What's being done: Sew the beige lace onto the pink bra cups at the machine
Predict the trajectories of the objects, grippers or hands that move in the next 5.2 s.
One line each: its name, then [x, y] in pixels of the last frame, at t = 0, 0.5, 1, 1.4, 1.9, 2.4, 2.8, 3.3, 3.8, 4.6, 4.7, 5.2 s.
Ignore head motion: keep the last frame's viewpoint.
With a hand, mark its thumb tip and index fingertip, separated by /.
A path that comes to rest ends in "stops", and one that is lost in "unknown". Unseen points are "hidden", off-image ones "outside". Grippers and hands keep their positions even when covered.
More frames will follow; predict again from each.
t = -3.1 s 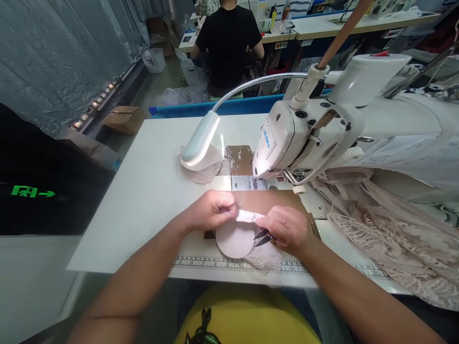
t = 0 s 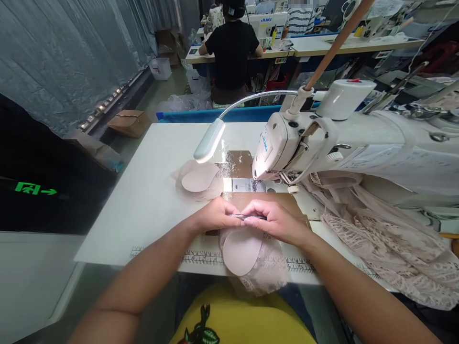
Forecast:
pink bra cup with beige lace: [248, 254] [251, 250] [282, 249] [287, 257] stops
pink bra cup with beige lace: [199, 178] [199, 178] [210, 201] [220, 217] [220, 227] [225, 234] [228, 234] [230, 236] [231, 237] [226, 233] [225, 232] [225, 229]
black thread snips: [251, 217] [261, 200] [268, 233] [260, 205] [251, 206] [256, 207] [256, 203] [254, 209] [254, 209] [256, 206] stops
left hand: [247, 225]/[228, 225] [247, 220]/[245, 213] [217, 184]/[214, 181] [230, 196]/[225, 201] [239, 214]/[244, 194] [242, 211]/[244, 211] [243, 210]/[246, 212] [245, 214]/[244, 218] [237, 222]/[238, 220] [240, 211]/[236, 211] [240, 209]/[238, 212] [241, 205]/[241, 207]
right hand: [246, 221]/[243, 221] [257, 204]/[254, 198] [275, 231]/[275, 239] [249, 210]/[244, 196] [239, 208]/[250, 217] [243, 208]/[241, 204] [253, 206]/[245, 201] [248, 211]/[246, 212] [244, 210]/[242, 207] [244, 206]/[241, 209] [246, 203]/[241, 198] [245, 208]/[241, 203]

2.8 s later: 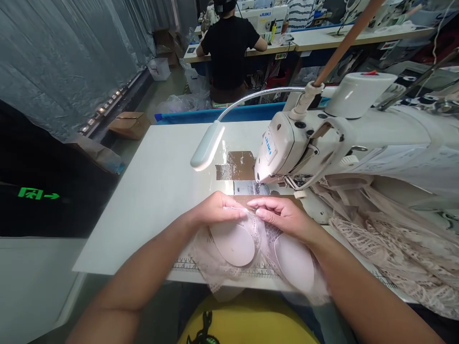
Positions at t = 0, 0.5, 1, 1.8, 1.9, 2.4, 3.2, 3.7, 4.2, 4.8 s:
pink bra cup with beige lace: [231, 243] [232, 245] [234, 246] [228, 242] [228, 241] [227, 238] [227, 245] [233, 239] [234, 236] [247, 226]
black thread snips: [260, 208] [258, 215] [258, 215] [259, 211] [260, 207] [259, 211] [255, 211] [259, 208] [261, 205] [275, 207]
left hand: [246, 216]/[249, 217] [248, 220]/[247, 224] [240, 229]/[240, 226] [243, 218]/[238, 217] [242, 216]/[240, 218] [243, 211]/[244, 212] [249, 220]/[232, 223] [239, 216]/[244, 208] [233, 207]/[231, 209] [243, 221]/[242, 213]
right hand: [257, 211]/[248, 206] [252, 217]/[249, 218] [247, 216]/[245, 212] [246, 211]/[244, 214] [249, 208]/[243, 203] [248, 214]/[244, 208] [243, 214]/[245, 215] [249, 212]/[248, 208] [253, 210]/[250, 207] [272, 209]/[272, 210]

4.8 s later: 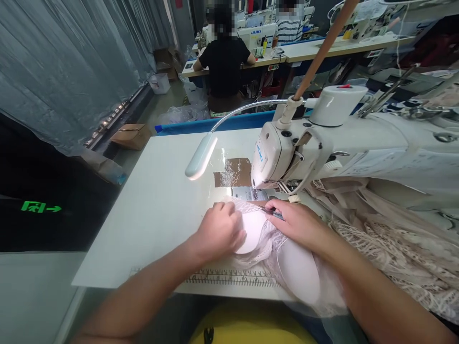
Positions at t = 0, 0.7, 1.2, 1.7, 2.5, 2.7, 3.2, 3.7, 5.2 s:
pink bra cup with beige lace: [245, 232] [245, 227] [240, 220] [239, 215] [236, 206] [235, 206] [234, 202] [234, 222] [245, 247]
black thread snips: [273, 212] [263, 216] [262, 219] [262, 219] [263, 220] [263, 221] [262, 218] [268, 214] [250, 219]
left hand: [241, 228]/[240, 219] [254, 220]/[254, 197] [243, 214]/[253, 198] [251, 216]/[256, 202] [247, 209]/[257, 201] [246, 209]/[256, 201] [244, 205]/[254, 194] [230, 208]/[234, 209] [238, 217]/[244, 218]
right hand: [270, 215]/[270, 216] [269, 217]/[258, 210] [270, 218]/[260, 213] [268, 218]/[257, 208] [270, 218]/[256, 206] [271, 219]/[257, 208] [270, 217]/[256, 205] [270, 215]/[255, 206] [252, 221]/[245, 208]

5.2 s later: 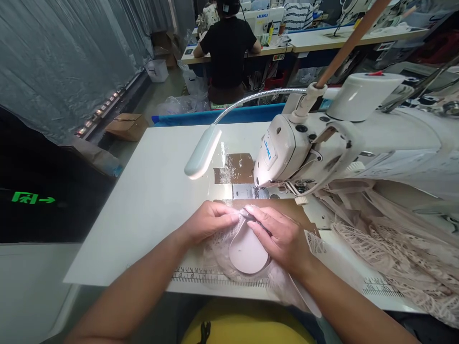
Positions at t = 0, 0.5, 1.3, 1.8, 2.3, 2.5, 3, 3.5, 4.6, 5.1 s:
black thread snips: [252, 219] [249, 219] [249, 220] [248, 220] [248, 220] [249, 220] [248, 221] [266, 220] [250, 220] [250, 220]
left hand: [239, 217]/[246, 218] [240, 217]/[241, 225] [240, 217]/[241, 224] [240, 217]/[240, 226] [239, 216]/[240, 225] [239, 217]/[239, 225] [240, 218]/[241, 225] [237, 218]/[237, 225] [240, 219]/[246, 223] [240, 219]/[245, 222]

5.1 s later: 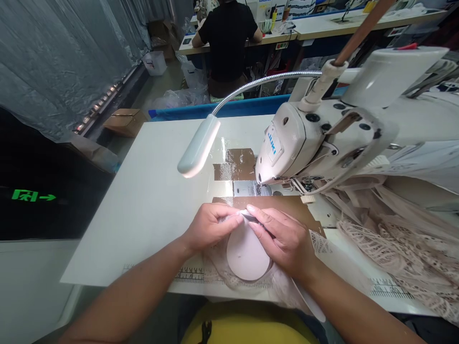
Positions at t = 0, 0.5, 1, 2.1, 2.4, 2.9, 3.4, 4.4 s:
pink bra cup with beige lace: [247, 252] [247, 252] [247, 252] [246, 253] [247, 251] [248, 255] [252, 260] [251, 260]
black thread snips: [252, 219] [252, 220] [251, 219] [258, 231] [261, 223] [253, 220] [262, 225] [262, 225]
left hand: [241, 218]/[246, 222] [242, 218]/[247, 221] [241, 219]/[245, 225] [242, 218]/[243, 225] [243, 217]/[245, 221] [244, 220]/[249, 222] [239, 222]/[229, 220] [240, 225]/[238, 230]
right hand: [257, 223]/[248, 208] [256, 224]/[248, 208] [255, 223]/[248, 208] [257, 232]/[249, 216] [256, 223]/[247, 210] [254, 223]/[242, 211] [250, 224]/[253, 229] [250, 225]/[251, 228]

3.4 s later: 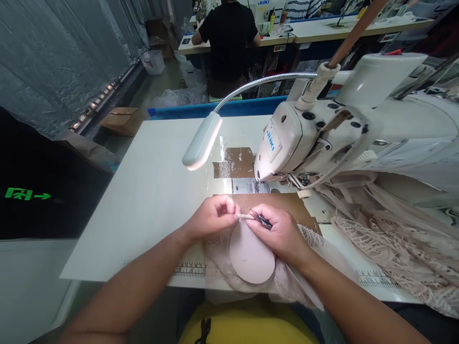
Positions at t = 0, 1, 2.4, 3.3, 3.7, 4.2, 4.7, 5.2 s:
pink bra cup with beige lace: [251, 253] [250, 253] [250, 254] [250, 253] [250, 254] [248, 253] [241, 245] [241, 247]
black thread snips: [261, 220] [261, 220] [259, 222] [260, 222] [258, 227] [259, 224] [268, 211] [248, 215]
left hand: [239, 217]/[229, 215] [239, 220]/[238, 225] [233, 221]/[234, 226] [240, 222]/[238, 228] [241, 224]/[240, 231] [236, 224]/[233, 230] [234, 212]/[231, 218] [235, 213]/[228, 221]
right hand: [249, 219]/[252, 224] [249, 220]/[250, 223] [249, 221]/[245, 219] [249, 220]/[246, 219] [248, 224]/[246, 225] [250, 222]/[248, 222] [257, 212]/[254, 196] [246, 219]/[242, 212]

